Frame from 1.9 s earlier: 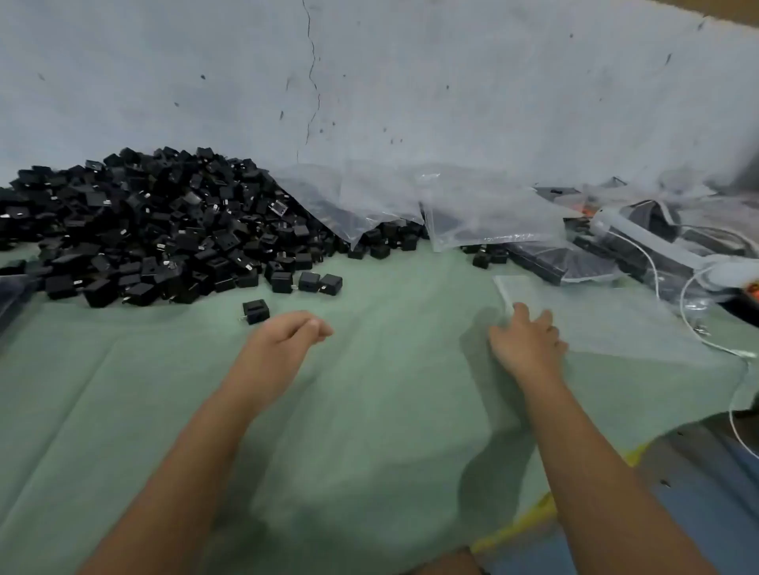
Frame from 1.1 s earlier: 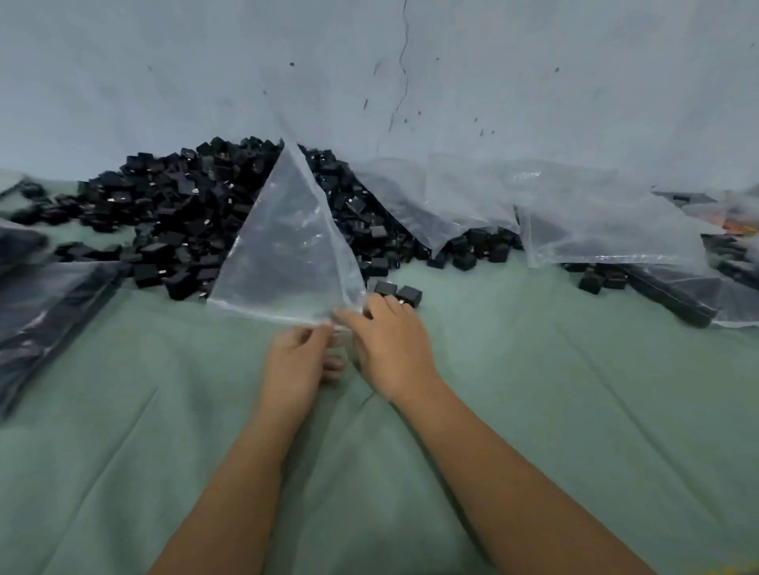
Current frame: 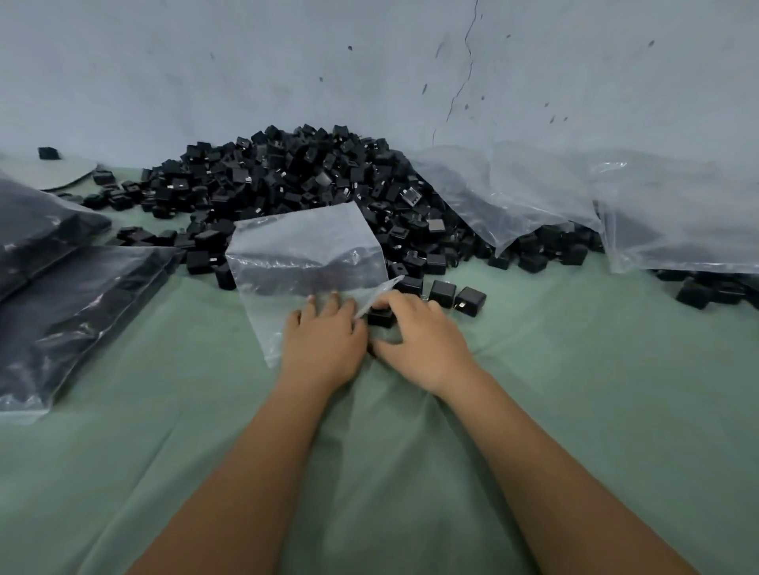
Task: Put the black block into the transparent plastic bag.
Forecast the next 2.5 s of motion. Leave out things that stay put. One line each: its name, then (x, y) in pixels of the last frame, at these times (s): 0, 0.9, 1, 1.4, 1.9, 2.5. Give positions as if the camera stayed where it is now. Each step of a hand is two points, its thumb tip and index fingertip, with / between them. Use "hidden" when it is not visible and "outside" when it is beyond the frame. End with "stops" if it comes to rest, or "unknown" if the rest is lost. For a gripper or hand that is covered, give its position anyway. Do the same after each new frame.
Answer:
transparent zip plastic bag: (308, 273) (323, 285) (323, 285) (343, 282) (340, 285) (364, 287)
black plug block: (381, 317) (424, 326) (417, 326) (425, 313) (438, 316) (438, 331)
left hand: (355, 316)/(350, 295) (385, 311)/(376, 325) (380, 304)/(373, 317) (407, 311)/(411, 319) (410, 325)/(397, 287) (381, 282)/(381, 270)
right hand: (371, 338)/(374, 304) (417, 335)/(422, 311) (410, 337)/(412, 313) (416, 321)/(418, 289) (428, 319)/(435, 305) (426, 333)/(439, 319)

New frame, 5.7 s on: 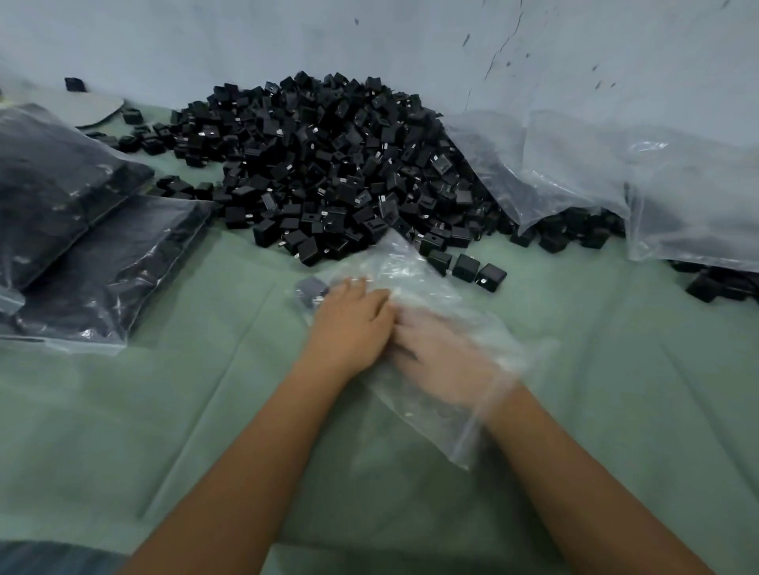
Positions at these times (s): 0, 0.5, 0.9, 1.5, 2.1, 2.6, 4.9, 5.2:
transparent zip plastic bag: (415, 346) (374, 321) (373, 317) (345, 292) (341, 292) (344, 291) (396, 343) (407, 359)
black plug block: (490, 277) (490, 277) (499, 289) (469, 299) (447, 309) (436, 304) (312, 277) (312, 277)
left hand: (388, 300)/(388, 283) (422, 297)/(434, 298) (487, 364)/(460, 303) (425, 302)/(421, 307) (422, 293)/(428, 294) (424, 293)/(440, 276) (389, 307)/(390, 273) (393, 306)/(392, 272)
right hand: (395, 334)/(386, 327) (503, 275)/(505, 244) (484, 295)/(498, 283) (476, 311)/(466, 286) (447, 329)/(452, 314) (451, 322)/(441, 313) (415, 341)/(398, 324) (396, 196)/(394, 207)

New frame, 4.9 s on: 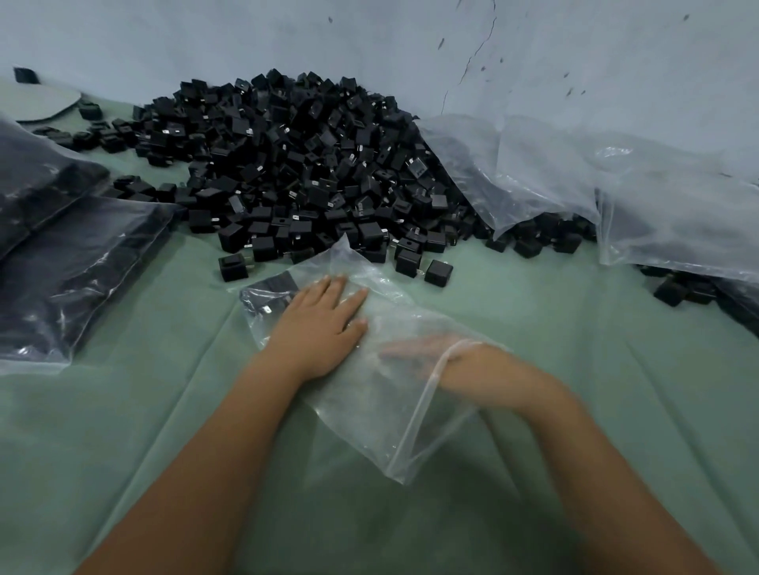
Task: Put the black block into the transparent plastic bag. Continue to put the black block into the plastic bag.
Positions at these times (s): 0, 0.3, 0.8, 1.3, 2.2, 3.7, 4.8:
transparent zip plastic bag: (370, 353) (382, 369) (330, 355) (381, 349) (378, 317) (369, 293) (385, 298)
black plug block: hidden hidden hidden hidden hidden (377, 328) (372, 306)
bunch of black plug blocks: (326, 241) (326, 241) (340, 227) (523, 254) (563, 283) stops
left hand: (363, 315)/(364, 279) (367, 314)/(367, 278) (357, 318)/(367, 292) (353, 291)/(352, 265) (398, 293)/(403, 265) (370, 292)/(373, 297) (304, 276)/(301, 263)
right hand: (388, 352)/(371, 333) (364, 202)/(363, 214) (242, 250)/(229, 240) (418, 236)/(409, 232) (491, 283)/(477, 265) (378, 337)/(375, 319) (385, 328)/(368, 317)

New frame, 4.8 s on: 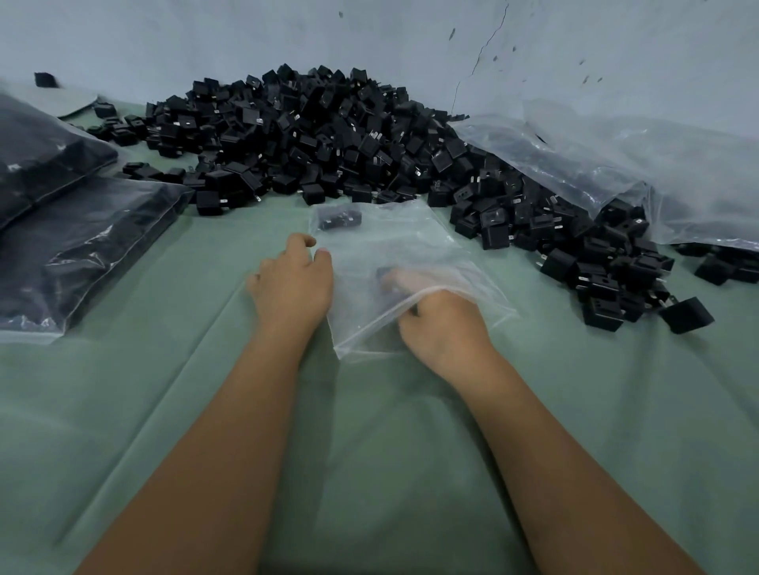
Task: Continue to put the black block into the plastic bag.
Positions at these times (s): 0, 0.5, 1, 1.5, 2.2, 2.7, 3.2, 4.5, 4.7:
transparent zip plastic bag: (401, 275) (396, 276) (398, 274) (397, 274) (394, 274) (389, 272) stops
black plug block: (388, 280) (379, 238) (372, 221) (366, 216) (361, 213) (355, 213) stops
black plug block: hidden hidden hidden hidden hidden hidden hidden (527, 250) (502, 271)
left hand: (315, 249)/(311, 240) (318, 270)/(342, 246) (319, 263)/(345, 249) (320, 259)/(346, 247) (317, 259)/(344, 248) (314, 253)/(344, 245) (317, 252)/(345, 255) (416, 290)/(427, 274) (443, 334)/(447, 278)
right hand: (402, 303)/(383, 293) (375, 255)/(374, 265) (371, 249)/(368, 241) (367, 245)/(371, 229) (351, 245)/(352, 225) (352, 241)/(356, 205) (337, 230)/(336, 192) (519, 286)/(539, 246) (500, 280)/(494, 250)

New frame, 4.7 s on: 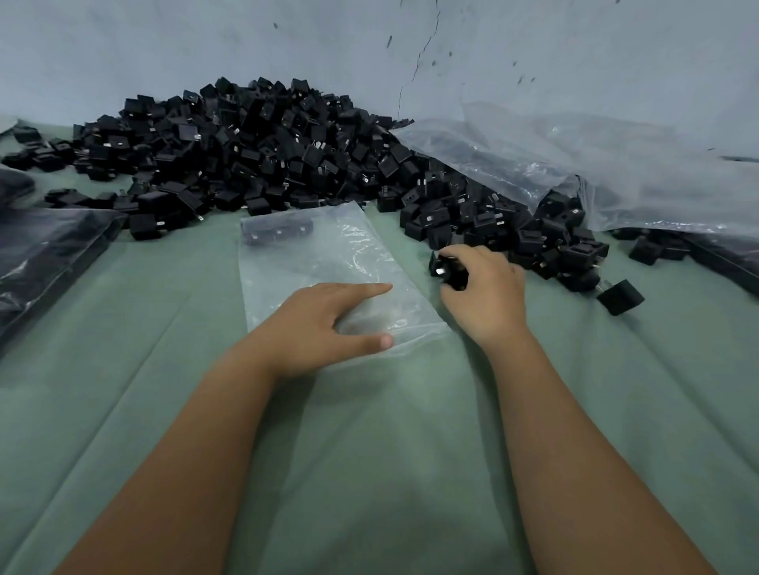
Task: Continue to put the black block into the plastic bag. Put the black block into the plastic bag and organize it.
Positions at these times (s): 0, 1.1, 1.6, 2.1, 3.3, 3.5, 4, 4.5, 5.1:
transparent zip plastic bag: (330, 282) (318, 273) (316, 279) (318, 279) (321, 265) (322, 261) (325, 268) (325, 276) (338, 283)
black plug block: (449, 270) (335, 290) (326, 323) (325, 322) (332, 247) (312, 229) (317, 226) stops
black plug block: hidden (475, 297) (475, 297) (475, 297) (475, 297) (475, 297) (475, 297) (475, 297) (458, 275)
left hand: (390, 340)/(393, 284) (340, 312)/(349, 316) (333, 272)/(342, 277) (337, 270)/(341, 276) (374, 291)/(375, 297) (373, 289)/(376, 296) (373, 283)/(375, 288) (345, 284)/(344, 299) (365, 287)/(366, 291)
right hand: (448, 279)/(440, 251) (330, 300)/(328, 277) (318, 321)/(330, 306) (332, 322)/(337, 333) (359, 285)/(342, 282) (391, 267)/(390, 304) unknown

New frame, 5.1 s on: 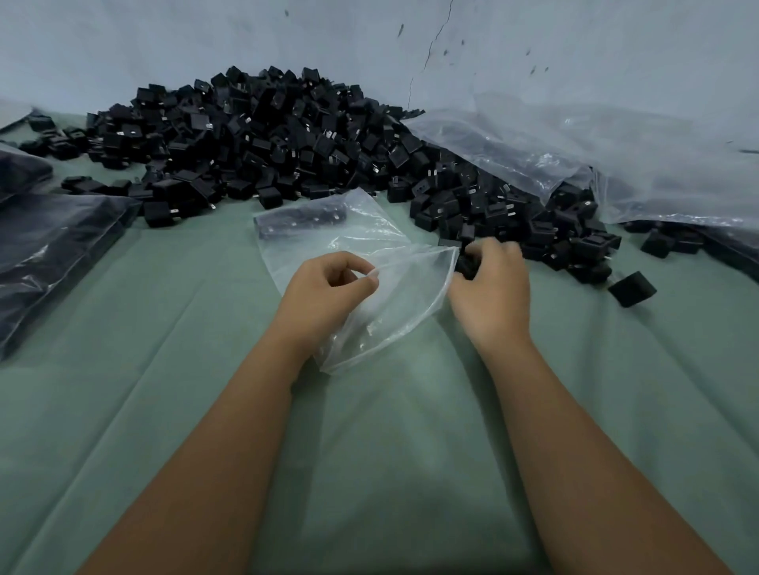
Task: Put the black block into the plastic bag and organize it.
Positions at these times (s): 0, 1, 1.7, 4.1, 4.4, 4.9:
black plug block: (468, 264) (378, 305) (385, 294) (369, 206) stops
black plug block: (484, 265) (484, 265) (484, 265) hidden (483, 263) (482, 233)
left hand: (377, 275)/(377, 279) (366, 265)/(369, 277) (365, 265)/(373, 276) (392, 295)/(384, 273) (350, 288)/(328, 260) (357, 305)/(365, 289)
right hand: (460, 269)/(469, 245) (385, 297)/(379, 301) (375, 296)/(376, 309) (438, 261)/(429, 260) (484, 269)/(488, 229) (465, 237)/(486, 220)

